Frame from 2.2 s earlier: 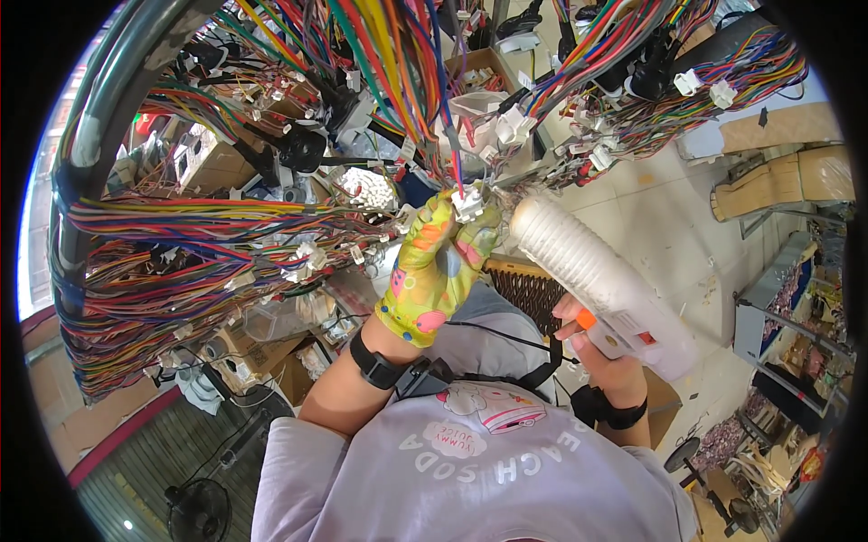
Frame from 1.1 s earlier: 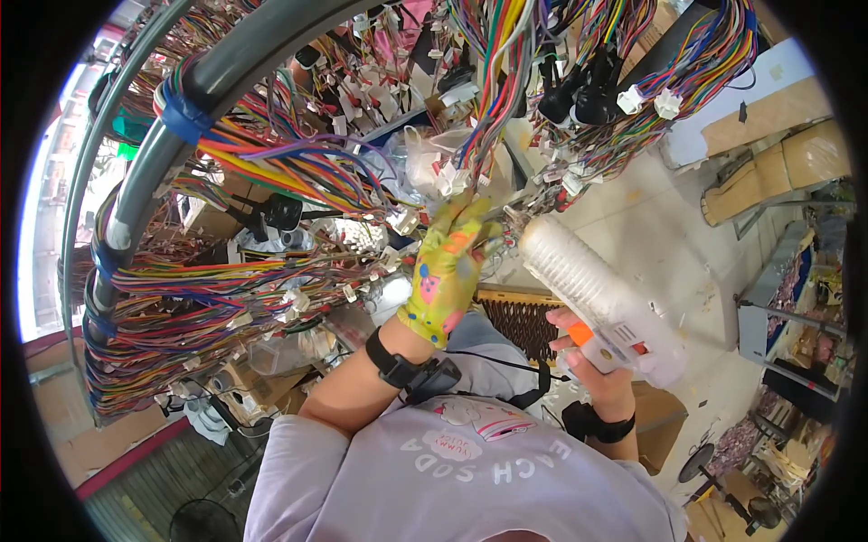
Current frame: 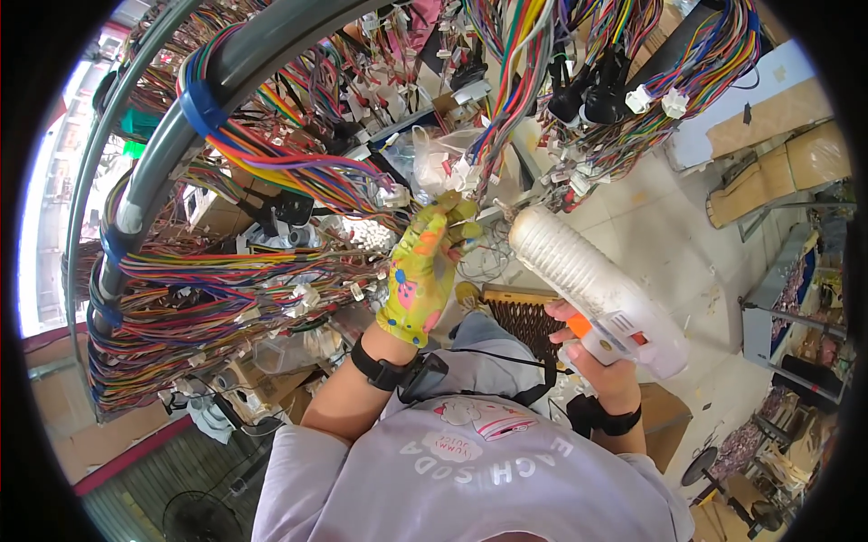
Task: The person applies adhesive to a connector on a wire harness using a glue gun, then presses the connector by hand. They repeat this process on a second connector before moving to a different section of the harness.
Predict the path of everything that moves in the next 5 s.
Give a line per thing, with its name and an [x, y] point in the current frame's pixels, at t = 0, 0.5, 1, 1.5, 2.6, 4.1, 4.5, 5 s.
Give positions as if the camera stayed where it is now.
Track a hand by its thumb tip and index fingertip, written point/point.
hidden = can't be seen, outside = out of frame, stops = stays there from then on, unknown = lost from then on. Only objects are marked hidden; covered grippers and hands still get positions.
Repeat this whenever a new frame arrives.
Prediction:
white glue gun with orange trigger: [599, 291] [603, 297] [614, 314] [673, 301] [692, 157] [652, 276] [653, 296] [609, 327]
white connector with multicolored harness wires: [465, 176] [467, 171] [499, 220] [530, 302] [526, 225] [576, 281] [545, 243] [512, 213]
left hand: [437, 223]/[454, 197] [452, 192]/[470, 173] [497, 240]/[492, 213] [529, 318]/[528, 282] [526, 235]/[526, 200] [563, 289]/[570, 252] [535, 258]/[535, 230] [511, 228]/[505, 201]
right hand: [570, 346]/[569, 306] [575, 351]/[578, 302] [581, 363]/[588, 310] [620, 347]/[635, 286] [583, 184]/[657, 141] [565, 302]/[618, 255] [584, 322]/[622, 276] [567, 374]/[584, 324]

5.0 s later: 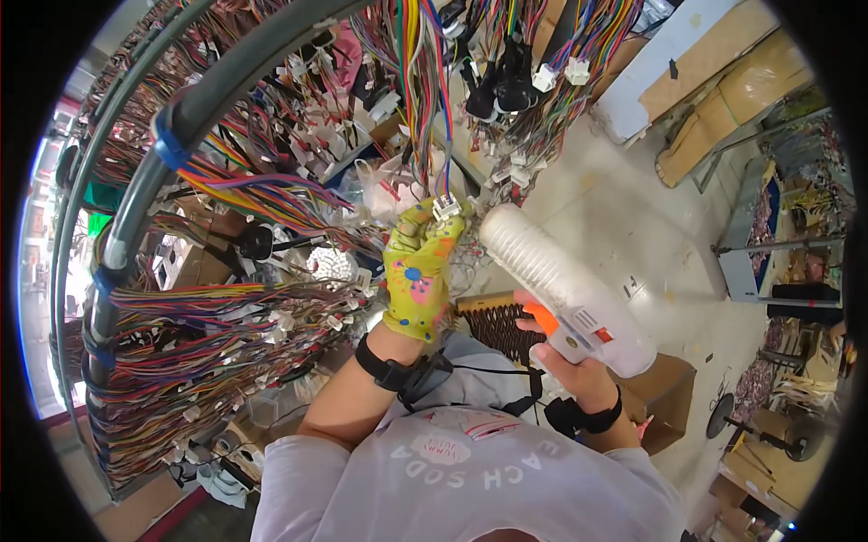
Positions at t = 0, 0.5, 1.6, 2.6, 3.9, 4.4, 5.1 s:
white glue gun with orange trigger: [570, 291] [549, 297] stops
left hand: [452, 223]/[442, 200] [451, 227]/[435, 207] [455, 233]/[439, 213] [456, 230]/[436, 206] [441, 233]/[448, 202] [428, 231]/[449, 209] [419, 224]/[455, 205]
right hand: [542, 347]/[545, 295] [529, 347]/[522, 318] [529, 346]/[526, 331] stops

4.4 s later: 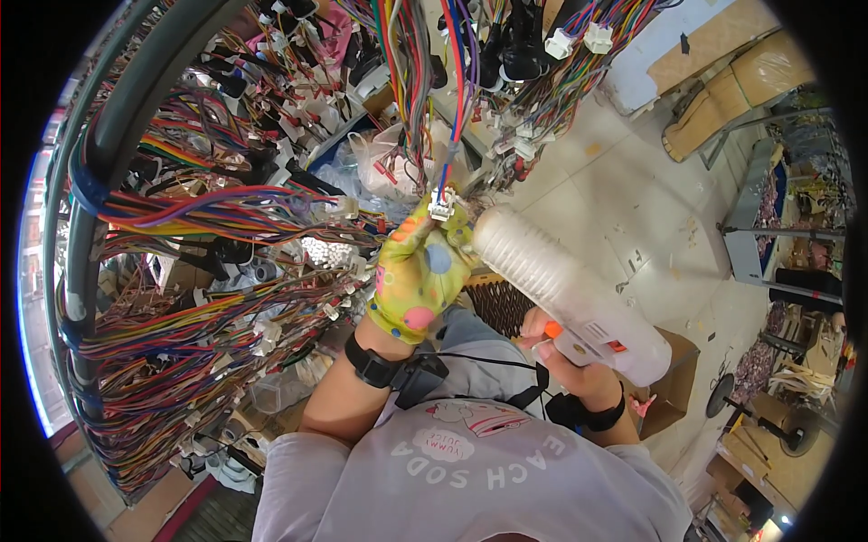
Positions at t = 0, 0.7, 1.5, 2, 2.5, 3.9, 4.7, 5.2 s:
white glue gun with orange trigger: [574, 297] [567, 296] [568, 296] [570, 301] [567, 308] stops
left hand: [425, 221]/[449, 195] [414, 215]/[456, 191] [418, 216]/[453, 195] [420, 213]/[455, 195] [424, 212]/[454, 190] [416, 210]/[443, 190] [440, 237]/[448, 196] [421, 225]/[451, 194]

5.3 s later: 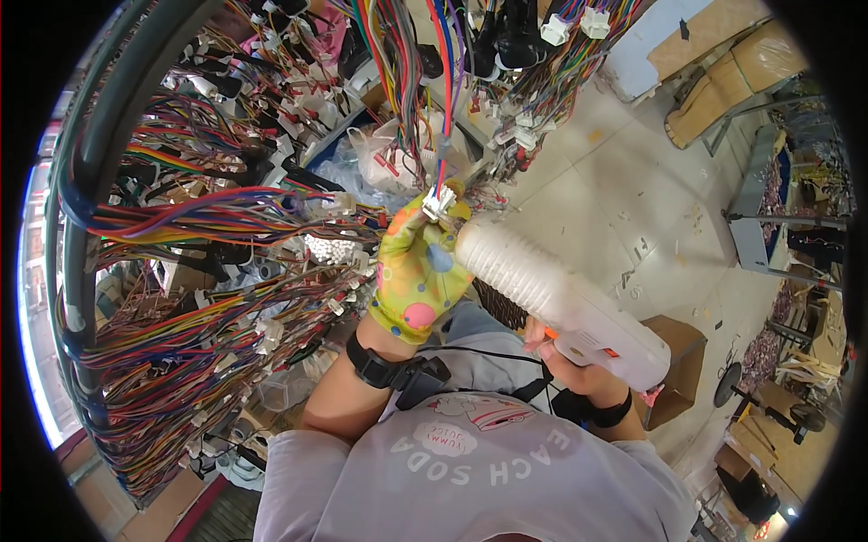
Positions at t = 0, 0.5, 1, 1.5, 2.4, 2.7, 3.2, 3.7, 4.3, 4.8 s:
white glue gun with orange trigger: [566, 305] [598, 277] [574, 239] [557, 220] [598, 289] [585, 303] [590, 296] [605, 279] [597, 280] [629, 241]
white connector with multicolored harness wires: [439, 202] [472, 188] [456, 182] [449, 185] [442, 190] [450, 205] [447, 199] [450, 158] [427, 151] [427, 151]
left hand: [408, 210]/[449, 186] [446, 191]/[471, 179] [441, 178]/[470, 170] [444, 176]/[463, 170] [426, 195]/[455, 178] [428, 198]/[470, 190] [429, 195]/[458, 185] [422, 175]/[448, 160] [422, 166]/[457, 149] [417, 251]/[432, 268]
right hand: [547, 345]/[541, 326] [561, 337]/[559, 300] [554, 327]/[552, 261] [553, 301]/[537, 309] [563, 342]/[563, 295] [562, 356]/[558, 319] [560, 362]/[554, 309] [563, 354]/[560, 291] [562, 356]/[557, 281] [572, 332]/[565, 256]

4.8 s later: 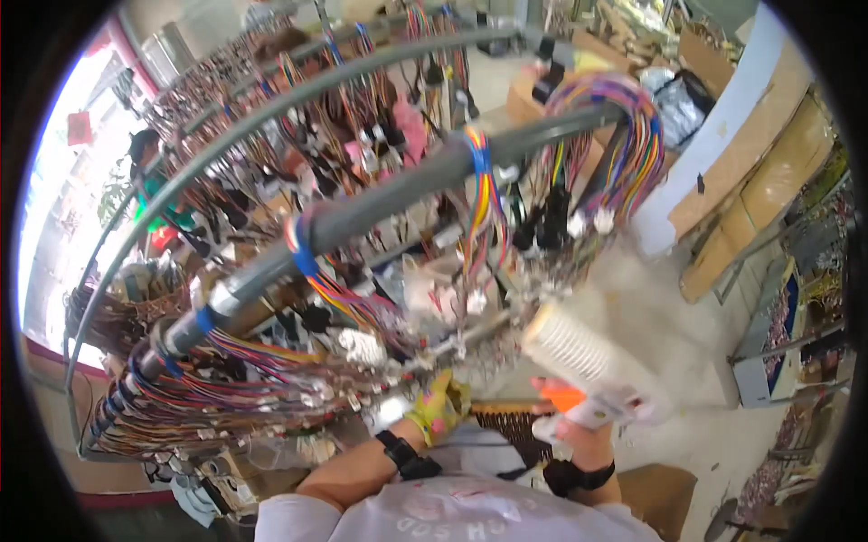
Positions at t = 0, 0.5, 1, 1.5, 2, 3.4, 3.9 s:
white glue gun with orange trigger: [597, 370] [635, 359] [626, 338] [617, 329] [620, 331] [319, 456] [192, 490]
left hand: [448, 369]/[456, 384] [492, 371]/[490, 350] [472, 286]/[467, 266] [490, 274]/[479, 262] [486, 277]/[482, 274] unknown
right hand: [552, 427]/[555, 378] [591, 420]/[607, 374] [581, 397]/[595, 344] [580, 388]/[588, 340] [584, 387]/[593, 342] [321, 505]/[330, 416] [232, 526]/[222, 463]

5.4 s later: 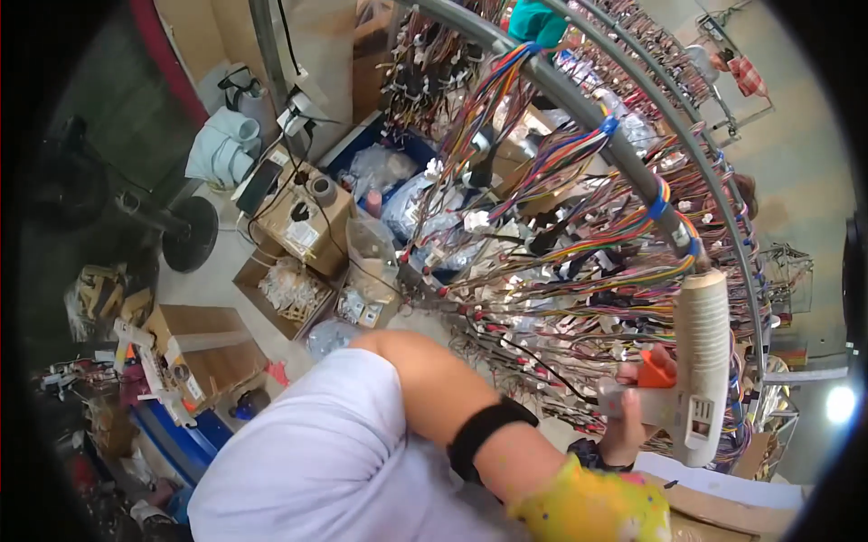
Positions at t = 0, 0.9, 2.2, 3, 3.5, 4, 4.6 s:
white glue gun with orange trigger: [700, 373] [494, 341] [474, 338] [473, 325] [475, 316] [475, 318] [471, 328]
white connector with multicolored harness wires: [434, 168] [401, 213] [393, 298] [397, 296] [409, 284] [410, 285] [404, 293]
left hand: outside [403, 219]/[407, 207] [385, 306]/[391, 292] [392, 323]/[395, 307] [394, 302]/[399, 288] [409, 309]/[403, 291] [394, 301]/[402, 284]
right hand: [631, 396]/[657, 358] [483, 376]/[473, 344] [472, 376]/[458, 346] [462, 366]/[457, 340] [465, 358]/[465, 336] [462, 361]/[464, 335] [460, 363]/[454, 345]

